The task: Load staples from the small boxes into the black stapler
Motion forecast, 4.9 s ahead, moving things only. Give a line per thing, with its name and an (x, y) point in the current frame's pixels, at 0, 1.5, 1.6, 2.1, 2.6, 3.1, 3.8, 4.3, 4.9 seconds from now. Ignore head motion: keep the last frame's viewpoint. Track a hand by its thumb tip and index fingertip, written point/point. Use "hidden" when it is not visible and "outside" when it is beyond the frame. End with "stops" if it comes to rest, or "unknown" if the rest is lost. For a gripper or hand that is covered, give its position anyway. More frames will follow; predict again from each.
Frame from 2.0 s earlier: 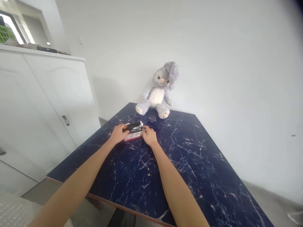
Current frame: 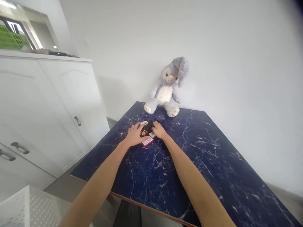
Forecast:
black stapler with orange button: (147, 129) (176, 144) (178, 144) (176, 144) (177, 144) (179, 144) (182, 144) stops
red and white staple box: (152, 135) (152, 135) (152, 135) (152, 135) (191, 158) (171, 147) (173, 146) (170, 147) (168, 142)
red and white staple box: (148, 141) (148, 141) (148, 141) (175, 158) (175, 161) stops
left hand: (149, 137)/(145, 124) (161, 142)/(166, 140) (160, 141)/(164, 134) (160, 139)/(163, 139) (160, 140)/(162, 139) (168, 148)/(171, 142) (172, 157)/(177, 146) (167, 147)/(170, 142) (164, 140)/(167, 141)
right hand: (154, 128)/(150, 127) (197, 151)/(194, 148) (204, 146)/(199, 144) (174, 163)/(173, 156) (199, 166)/(193, 153) (176, 155)/(178, 147) (183, 141)/(182, 151) (177, 152)/(174, 152) (189, 140)/(180, 152)

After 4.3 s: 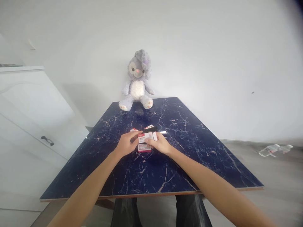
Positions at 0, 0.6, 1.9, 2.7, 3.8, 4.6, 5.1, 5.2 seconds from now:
red and white staple box: (146, 137) (144, 134) (134, 128) (136, 131) (136, 130) (138, 131) (138, 133) (137, 130)
left hand: (139, 138)/(142, 133) (135, 133)/(139, 133) (136, 132)/(135, 125) (139, 136)/(138, 128) stops
right hand: (145, 140)/(146, 141) (154, 126)/(151, 139) (145, 139)/(144, 134) (147, 138)/(145, 136) (149, 134)/(147, 133) (149, 136)/(147, 138) (147, 138)/(146, 137) (147, 138)/(147, 137)

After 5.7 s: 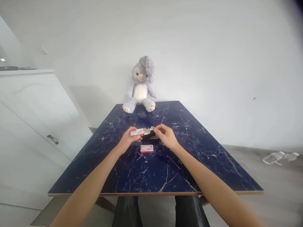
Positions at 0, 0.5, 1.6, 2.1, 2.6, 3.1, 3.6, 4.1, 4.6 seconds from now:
red and white staple box: (137, 132) (141, 134) stops
left hand: (141, 136)/(138, 131) (144, 138)/(142, 132) (147, 141)/(144, 132) stops

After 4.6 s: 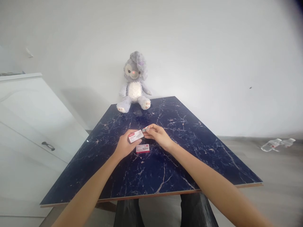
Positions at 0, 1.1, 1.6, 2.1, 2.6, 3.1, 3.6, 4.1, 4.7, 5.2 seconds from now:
black stapler with orange button: (146, 139) (147, 133) (147, 133) (147, 134) (147, 133) (147, 134) (146, 133) stops
red and white staple box: (136, 136) (158, 156) stops
silver strip of staples: (145, 130) (162, 128) (160, 132) hidden hidden hidden hidden hidden hidden hidden
right hand: (146, 129)/(148, 130) (164, 129)/(162, 127) (162, 132)/(160, 132) (162, 132)/(159, 132) (168, 130)/(165, 123) (159, 138)/(157, 124) (154, 145)/(156, 124) (153, 148)/(155, 125) (154, 139)/(151, 130) (156, 135)/(153, 132)

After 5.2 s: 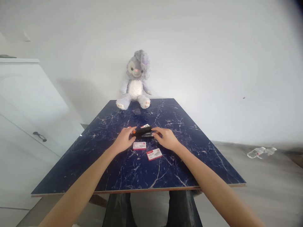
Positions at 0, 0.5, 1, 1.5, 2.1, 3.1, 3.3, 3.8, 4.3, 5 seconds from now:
left hand: (135, 136)/(137, 127) (151, 137)/(153, 137) (152, 136)/(153, 136) (151, 136)/(151, 139) (149, 135)/(149, 139) (150, 137)/(148, 141) (149, 135)/(150, 139) (151, 136)/(152, 138) (150, 137)/(150, 140) (150, 137)/(149, 140)
right hand: (154, 134)/(152, 131) (154, 132)/(157, 138) (154, 132)/(155, 136) (153, 134)/(155, 138) (152, 133)/(155, 139) (151, 134)/(154, 141) (152, 132)/(154, 140) (153, 133)/(153, 137) (152, 134)/(152, 138) (151, 133)/(152, 140)

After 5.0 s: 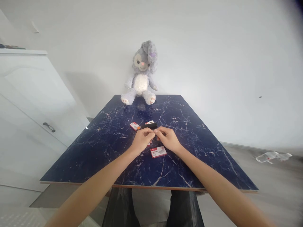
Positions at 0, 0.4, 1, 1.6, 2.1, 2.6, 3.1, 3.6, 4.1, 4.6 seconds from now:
black stapler with orange button: (150, 127) (150, 127) (150, 127) (150, 127) (149, 128) (153, 128) (160, 132) stops
red and white staple box: (148, 144) (148, 144) (148, 144) (148, 144) (148, 144) (148, 144) (145, 144) (153, 138) stops
red and white staple box: (135, 126) (135, 126) (135, 126) (135, 126) (135, 126) (135, 126) (135, 126) (135, 126) (137, 127) (155, 136)
left hand: (155, 134)/(154, 137) (154, 134)/(154, 138) (155, 135)/(155, 138) (155, 131)/(152, 136) (139, 128)/(141, 122) (149, 135)/(149, 126) (145, 149)/(154, 142) (151, 144)/(156, 132) (139, 129)/(137, 123) (154, 143)/(157, 129)
right hand: (156, 130)/(156, 137) (155, 131)/(156, 136) (155, 132)/(156, 136) (157, 130)/(158, 135) (161, 130)/(162, 133) (161, 129)/(161, 123) (165, 127)/(163, 122) stops

